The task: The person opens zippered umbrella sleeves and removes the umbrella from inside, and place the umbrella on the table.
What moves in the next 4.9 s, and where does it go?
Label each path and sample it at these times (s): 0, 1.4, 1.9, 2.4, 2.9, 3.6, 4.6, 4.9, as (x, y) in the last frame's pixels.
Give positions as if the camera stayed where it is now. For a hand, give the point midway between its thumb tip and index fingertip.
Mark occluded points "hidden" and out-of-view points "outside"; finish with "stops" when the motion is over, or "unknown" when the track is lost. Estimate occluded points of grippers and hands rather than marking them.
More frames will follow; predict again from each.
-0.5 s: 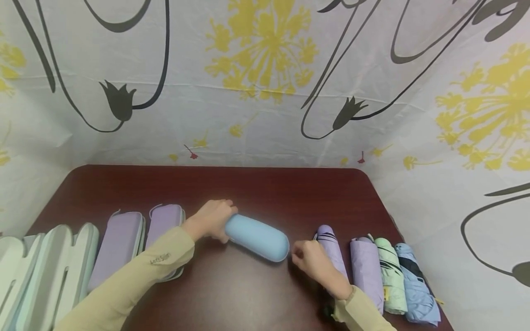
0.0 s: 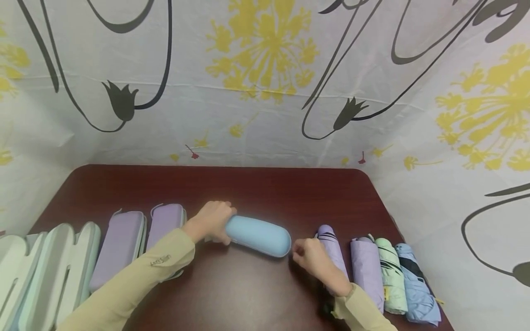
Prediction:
left hand: (236, 230) (235, 231) (233, 232) (233, 231) (232, 231) (233, 231) (229, 217) (235, 208)
right hand: (299, 254) (298, 254) (297, 248) (296, 248) (284, 246) (252, 249) (283, 233) (279, 251)

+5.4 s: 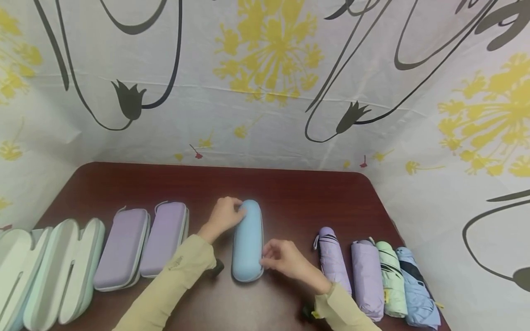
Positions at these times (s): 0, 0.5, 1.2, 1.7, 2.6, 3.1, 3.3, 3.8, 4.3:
light blue zippered umbrella case: (248, 240) (247, 241) (242, 240) (240, 240) (241, 241) (233, 244) (222, 244) (209, 245) (206, 244)
light blue folded umbrella: hidden hidden (254, 242) (253, 241) (257, 243) (266, 239) (277, 240) (290, 247) (290, 249)
left hand: (249, 206) (253, 215) (240, 215) (238, 217) (240, 215) (230, 217) (220, 218) (214, 220) (213, 223)
right hand: (267, 260) (266, 256) (270, 253) (255, 239) (261, 235) (273, 232) (283, 234) (296, 240) (297, 241)

